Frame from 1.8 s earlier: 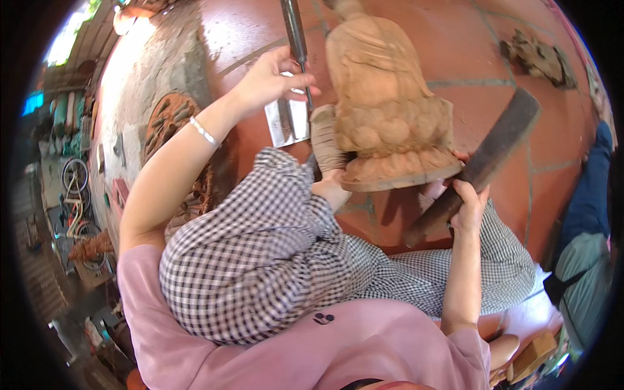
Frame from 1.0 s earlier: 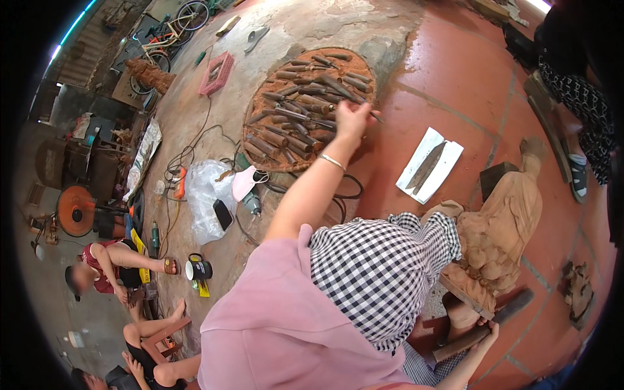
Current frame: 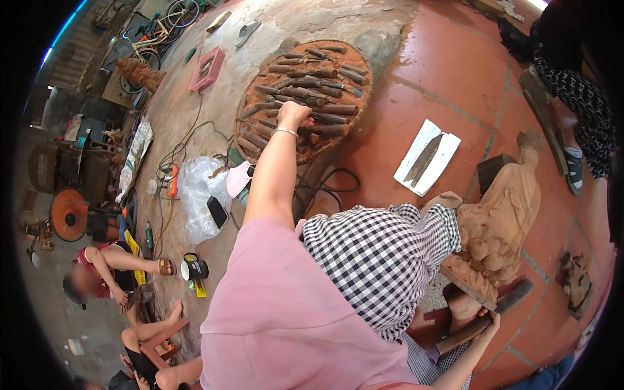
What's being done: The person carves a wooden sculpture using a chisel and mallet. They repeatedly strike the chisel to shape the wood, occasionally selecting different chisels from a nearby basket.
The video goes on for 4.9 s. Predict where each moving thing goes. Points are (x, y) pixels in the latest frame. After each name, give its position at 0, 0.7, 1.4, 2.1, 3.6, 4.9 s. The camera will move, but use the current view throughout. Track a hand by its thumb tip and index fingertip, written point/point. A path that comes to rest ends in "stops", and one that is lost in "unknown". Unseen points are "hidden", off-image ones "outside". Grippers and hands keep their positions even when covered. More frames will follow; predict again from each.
left hand: (308, 111)/(307, 116) (295, 96)/(298, 99) (253, 131)/(254, 132) (293, 107)/(293, 116) (261, 119)/(258, 124) (272, 105)/(269, 104)

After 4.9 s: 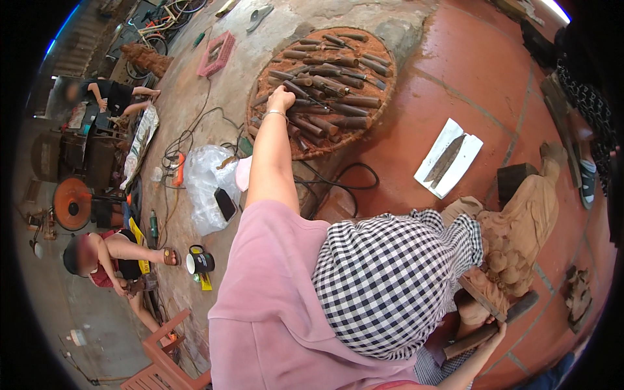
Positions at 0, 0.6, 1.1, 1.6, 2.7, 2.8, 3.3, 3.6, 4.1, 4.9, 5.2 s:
flat wooden mallet: (492, 327) (493, 326) (493, 326) (492, 328) (491, 328) (491, 327) (491, 326) (487, 326) (489, 313) (484, 304) (481, 306)
wooden-handled narrow gouge: hidden hidden hidden hidden hidden (273, 90) (354, 79) (399, 88) (583, 227) (522, 309) (558, 287)
short dark-handled chisel: (276, 96) (264, 90) (274, 93) hidden hidden hidden hidden hidden hidden hidden hidden
left hand: (288, 92)/(284, 90) (263, 80)/(253, 79) (284, 82)/(279, 80) (318, 76)/(300, 77) (291, 80)/(284, 87) (279, 86)/(275, 90) (334, 96)/(339, 86) (370, 92)/(381, 101) (592, 225)/(591, 210) (503, 324)/(509, 310) (552, 297)/(562, 281)
right hand: (505, 321)/(498, 316) (504, 321)/(498, 316) (502, 320)/(499, 315) (503, 320)/(499, 316) (500, 321)/(497, 316) (500, 319)/(496, 316) (501, 320)/(494, 318) (495, 319)/(493, 315) (496, 306)/(493, 303) (496, 308)/(497, 304) (497, 307)/(500, 305)

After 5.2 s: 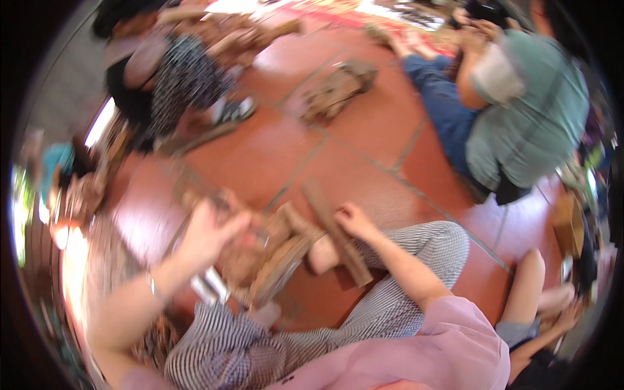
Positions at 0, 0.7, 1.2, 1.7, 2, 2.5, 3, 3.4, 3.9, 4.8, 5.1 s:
flat wooden mallet: (334, 232) (335, 227) (353, 212) (338, 142) (305, 169) (337, 121) (287, 188) (275, 193) (275, 194) (267, 210) (264, 199)
wooden-handled narrow gouge: (232, 216) (218, 203) (235, 213) (252, 220) (256, 225) (251, 223) (258, 239) stops
left hand: (241, 221)/(229, 210) (249, 224)/(245, 223) (253, 237)/(250, 232) (261, 246)/(258, 235) (261, 248)/(260, 238) (260, 249)/(258, 239) (261, 253)/(255, 245) (258, 254)/(260, 246) (262, 255)/(259, 245) (259, 253)/(260, 240) (260, 253)/(260, 240)
right hand: (333, 215)/(335, 208) (328, 227)/(335, 200) (350, 202)/(335, 197) (337, 175)/(330, 150) (345, 150)/(304, 134) (346, 159)/(339, 141) (348, 165)/(306, 146) (338, 182)/(288, 162) (330, 191)/(285, 164) (328, 192)/(280, 176) (324, 194)/(277, 175)

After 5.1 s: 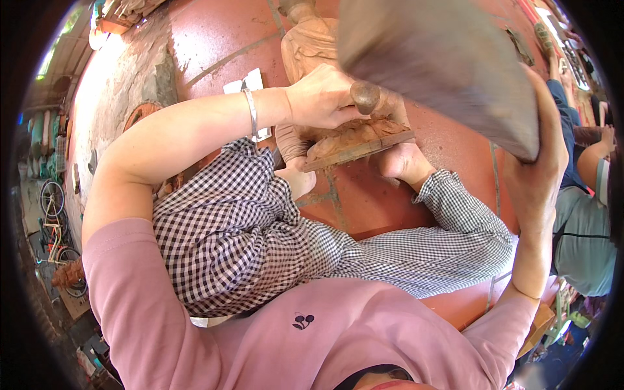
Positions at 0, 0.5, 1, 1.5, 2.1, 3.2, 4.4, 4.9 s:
flat wooden mallet: (453, 68) (465, 67) (465, 85) (476, 81) (442, 103) (435, 124) (526, 75) (525, 74)
wooden-handled narrow gouge: (365, 98) (365, 94) (346, 101) (362, 79) hidden (326, 47) (337, 63) (345, 66)
left hand: (359, 115)/(372, 101) (358, 120)/(362, 107) (359, 120)/(362, 110) (361, 113)/(360, 100) (358, 118)/(359, 106) (355, 78)/(347, 75) (354, 92)/(346, 85) (352, 93)/(346, 86)
right hand: (510, 124)/(509, 68) (521, 131)/(506, 64) (510, 143)/(511, 89) (510, 142)/(515, 90) (505, 142)/(509, 86) (448, 150)/(452, 129) (493, 66)/(507, 39) (497, 75)/(511, 44)

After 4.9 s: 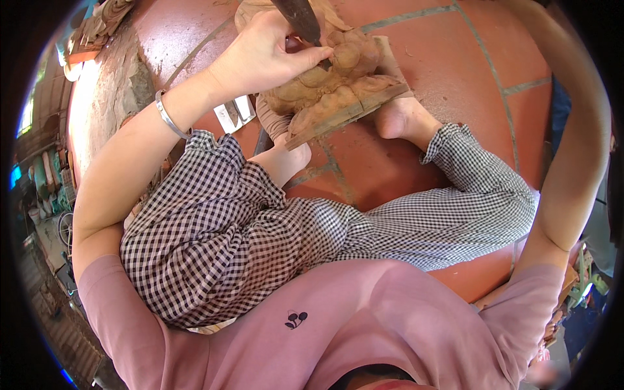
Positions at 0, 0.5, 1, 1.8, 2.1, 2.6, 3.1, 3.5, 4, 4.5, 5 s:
flat wooden mallet: (530, 5) (530, 4) (532, 12) (555, 40) (521, 28) (489, 24) (534, 35) (509, 27) (474, 19) (545, 44) (451, 24)
wooden-handled narrow gouge: (304, 23) (311, 24) (323, 23) (321, 24) (335, 28) (341, 20) (334, 11) (370, 15) (362, 17) (347, 18) (370, 44)
left hand: (320, 52)/(311, 45) (325, 47)/(334, 23) (332, 53)/(330, 40) (332, 53)/(330, 38) (338, 56)/(344, 37) (336, 60)/(325, 52) (336, 54)/(326, 43) (343, 60)/(340, 45) (345, 60)/(340, 45) (337, 61)/(331, 50) (343, 63)/(350, 52)

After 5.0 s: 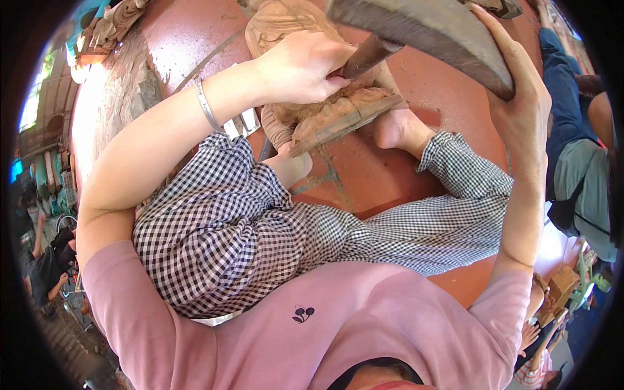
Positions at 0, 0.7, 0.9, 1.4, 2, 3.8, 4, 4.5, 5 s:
flat wooden mallet: (439, 37) (469, 51) (451, 47) (433, 85) (439, 103) (442, 112) (442, 112) (432, 103) (431, 97)
carved wooden Buddha statue: (318, 80) (318, 80) (318, 80) (318, 80) (318, 80) (305, 68) (300, 77) (285, 83) (285, 83)
wooden-handled narrow gouge: (366, 58) (361, 60) (322, 37) (257, 13) (318, 59) (227, 77) (238, 94) (205, 79) (240, 42)
left hand: (342, 76)/(348, 65) (338, 85)/(336, 72) (337, 65)/(332, 57) (278, 22)/(281, 13) (320, 79)/(303, 78) (240, 73)/(248, 74) (236, 78)/(246, 86) (205, 50)/(217, 70) (275, 55)/(272, 52)
right hand: (483, 65)/(493, 24) (484, 81)/(487, 32) (471, 84)/(472, 40) (446, 112)/(449, 87) (432, 117)/(442, 93) (357, 120)/(368, 105) (353, 129)/(363, 116) (417, 102)/(427, 86) (430, 110)/(441, 92)

